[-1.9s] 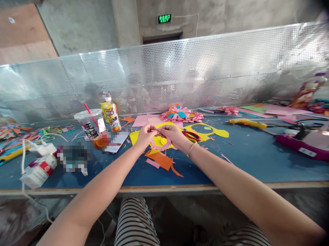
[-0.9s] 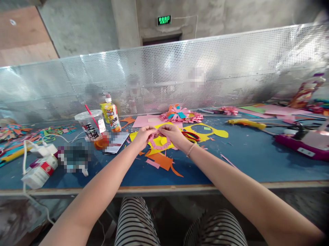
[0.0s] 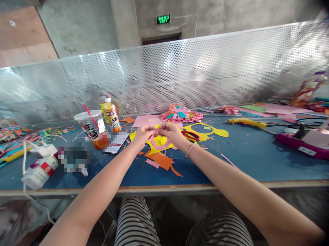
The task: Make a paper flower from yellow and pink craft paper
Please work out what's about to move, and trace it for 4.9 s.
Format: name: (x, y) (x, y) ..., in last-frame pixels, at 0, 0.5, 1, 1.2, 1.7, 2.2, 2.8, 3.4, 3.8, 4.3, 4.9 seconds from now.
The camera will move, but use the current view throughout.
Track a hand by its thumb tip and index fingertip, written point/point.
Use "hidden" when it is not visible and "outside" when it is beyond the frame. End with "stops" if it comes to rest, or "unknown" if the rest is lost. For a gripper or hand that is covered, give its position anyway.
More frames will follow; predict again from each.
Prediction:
left hand: (158, 131)/(157, 130) (158, 132)/(157, 130) (158, 131)/(157, 129) (157, 131)/(156, 128) (158, 132)/(156, 129) (157, 131)/(156, 130) (157, 131)/(156, 130) (156, 128)/(156, 129) (156, 129)/(156, 127) (152, 126)/(152, 126) (157, 129)/(155, 128)

